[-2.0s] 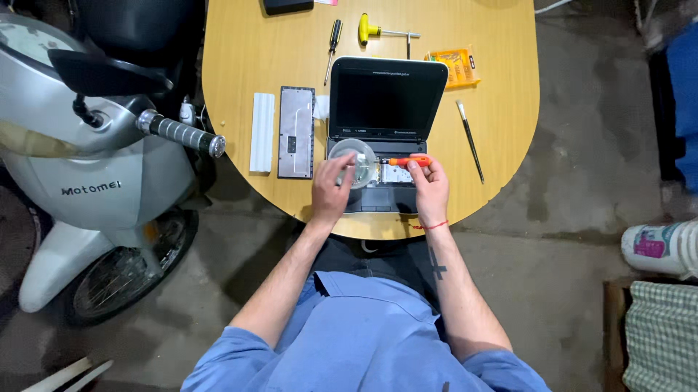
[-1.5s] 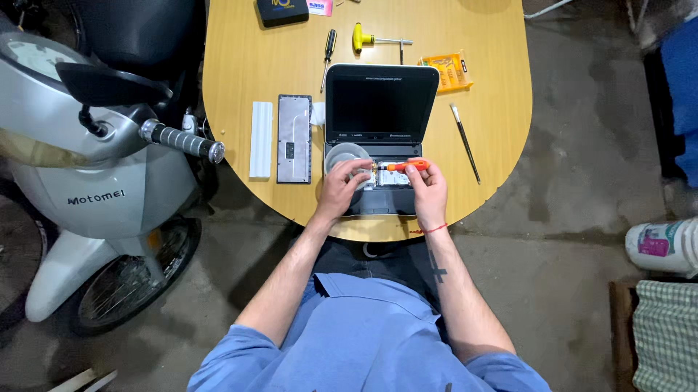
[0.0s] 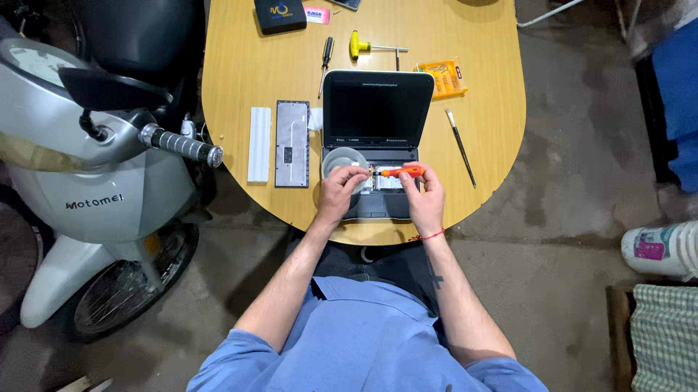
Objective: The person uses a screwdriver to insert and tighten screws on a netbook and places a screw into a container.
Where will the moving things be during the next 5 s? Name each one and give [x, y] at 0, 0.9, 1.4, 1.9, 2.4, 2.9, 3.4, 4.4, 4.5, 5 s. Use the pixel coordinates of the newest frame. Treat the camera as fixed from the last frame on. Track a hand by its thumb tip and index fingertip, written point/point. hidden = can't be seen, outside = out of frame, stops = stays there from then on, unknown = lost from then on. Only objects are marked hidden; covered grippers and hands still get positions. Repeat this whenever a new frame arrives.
orange-handled screwdriver: [397, 172] [403, 175] [408, 174] [411, 176] [410, 179] [411, 180] stops
left hand: [365, 174]/[367, 173] [372, 176]/[375, 176] [375, 177]/[379, 175] [378, 175]/[383, 174] [378, 176]/[383, 176] [382, 176]/[383, 175] stops
right hand: [401, 174]/[406, 163] [404, 180]/[409, 168] [412, 173]/[414, 168] [414, 178]/[418, 168] [409, 185]/[417, 171] [412, 185]/[421, 173] [416, 184]/[425, 170] stops

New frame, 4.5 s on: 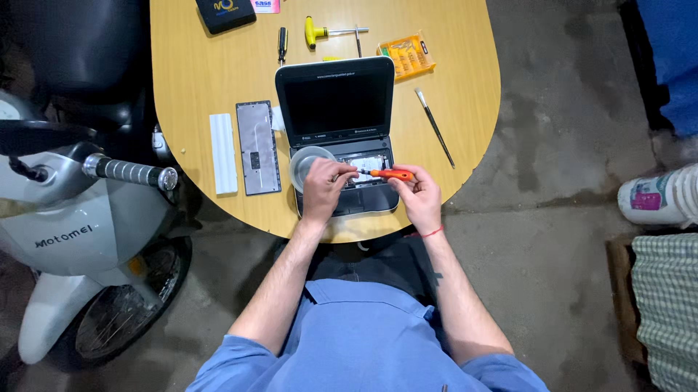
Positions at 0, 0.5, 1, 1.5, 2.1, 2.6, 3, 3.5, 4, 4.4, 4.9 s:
orange-handled screwdriver: [387, 173] [388, 172] [389, 170] [385, 171] [383, 170] [382, 172] [380, 173] [377, 174] [376, 176] [373, 175] [378, 172]
right hand: [392, 180]/[398, 163] [391, 178]/[397, 163] [394, 176]/[399, 161] [390, 175]/[393, 160] [388, 175]/[392, 159] [385, 177]/[392, 163] [384, 178]/[389, 163] [379, 180]/[381, 168] [379, 184]/[377, 171] [384, 180]/[374, 166] [381, 180]/[383, 162]

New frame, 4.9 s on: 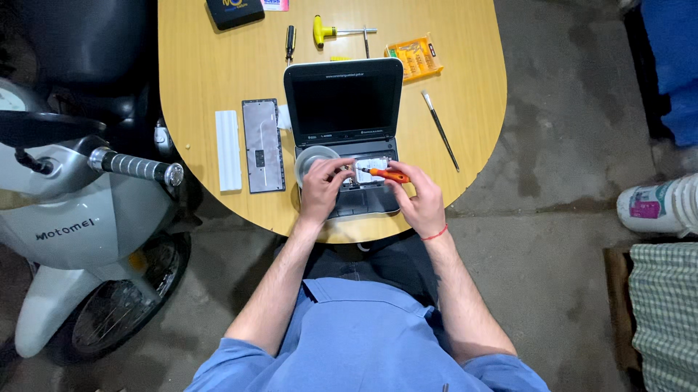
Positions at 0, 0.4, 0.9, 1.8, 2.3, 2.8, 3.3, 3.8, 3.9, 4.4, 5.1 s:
orange-handled screwdriver: [385, 174] [413, 157] [415, 152] [412, 152] stops
left hand: [352, 171]/[353, 162] [359, 175]/[356, 164] [383, 180]/[379, 165] [389, 171]/[385, 160] stops
right hand: [387, 182]/[390, 164] [414, 160]/[425, 144] [417, 155]/[424, 138] [412, 154]/[419, 136] [409, 155]/[414, 135] [409, 153]/[413, 135] [410, 153]/[415, 135] [410, 154]/[416, 136] [411, 153]/[416, 137] [407, 156]/[412, 140] [406, 153]/[410, 137]

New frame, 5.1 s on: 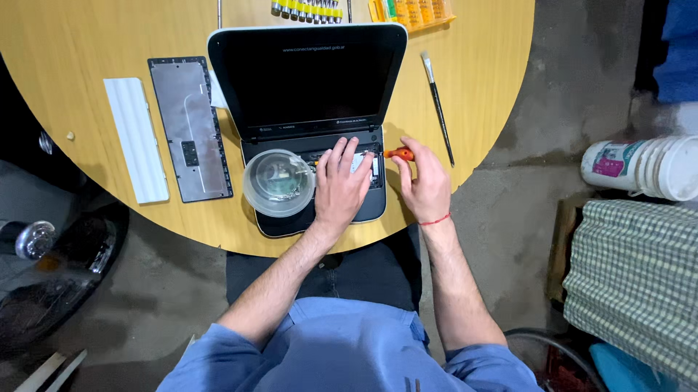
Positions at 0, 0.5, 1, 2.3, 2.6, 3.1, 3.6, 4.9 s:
orange-handled screwdriver: [397, 154] [389, 155] [382, 158] [395, 161] [394, 164] [392, 165] [395, 170] [403, 166]
right hand: [393, 157]/[401, 138] [387, 160]/[387, 140] [385, 164]/[379, 148] [393, 165]/[398, 154] [394, 172]/[397, 164] [393, 175]/[395, 171] [398, 178]/[397, 181] [406, 172]/[415, 167]

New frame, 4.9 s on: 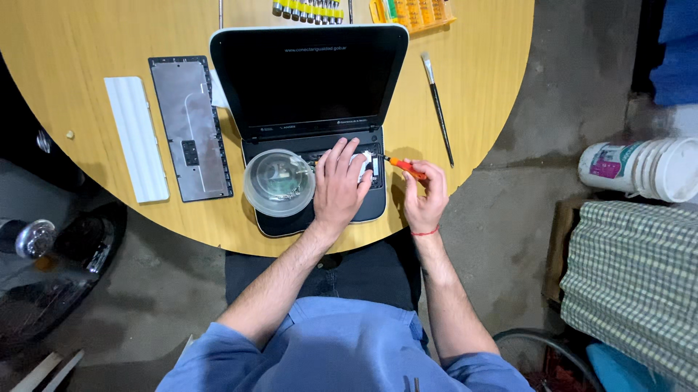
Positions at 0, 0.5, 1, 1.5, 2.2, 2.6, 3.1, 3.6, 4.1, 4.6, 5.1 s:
orange-handled screwdriver: [404, 166] [402, 166] [401, 166] [401, 167] [407, 167] [412, 170] [415, 174] [415, 175] [411, 181] [411, 178] [403, 160]
left hand: [369, 171]/[363, 158] [369, 170]/[363, 159] [369, 170]/[364, 159] [369, 171]/[367, 160] [371, 168]/[370, 152] [380, 171]/[379, 158] [379, 171]/[382, 163] [376, 167]/[379, 166] [373, 166]/[377, 164] [373, 167]/[378, 158] [378, 177]/[370, 161]
right hand: [406, 171]/[415, 166] [407, 171]/[413, 169] [406, 173]/[410, 174] [407, 174]/[410, 175] [411, 173]/[424, 166] [418, 175]/[432, 168] [421, 177]/[437, 172] [421, 179]/[437, 176] [409, 187]/[424, 181] [411, 183]/[427, 175] [402, 166]/[413, 154]

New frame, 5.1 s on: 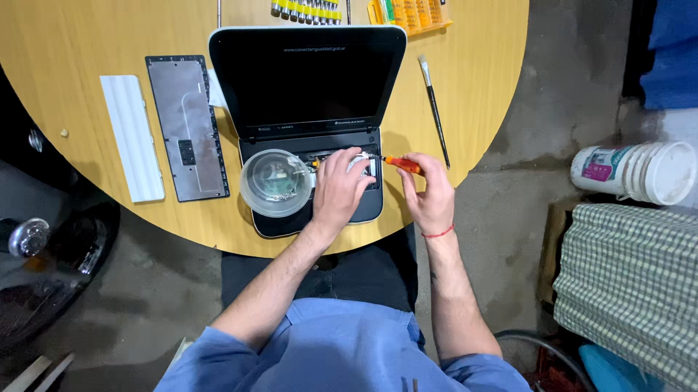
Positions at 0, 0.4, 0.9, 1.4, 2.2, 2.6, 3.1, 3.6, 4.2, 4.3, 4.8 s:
orange-handled screwdriver: [400, 162] [397, 162] [397, 162] [394, 160] [384, 156] [384, 156] [394, 157] [396, 162] [402, 168] [402, 166] [397, 165]
right hand: [399, 168]/[410, 156] [397, 167]/[406, 155] [396, 168]/[404, 156] [394, 167]/[399, 154] [389, 161]/[386, 145] [391, 160]/[388, 140] [401, 162]/[404, 145] [390, 163]/[408, 157] [398, 168]/[412, 164] [399, 167]/[412, 162] [394, 167]/[406, 161]

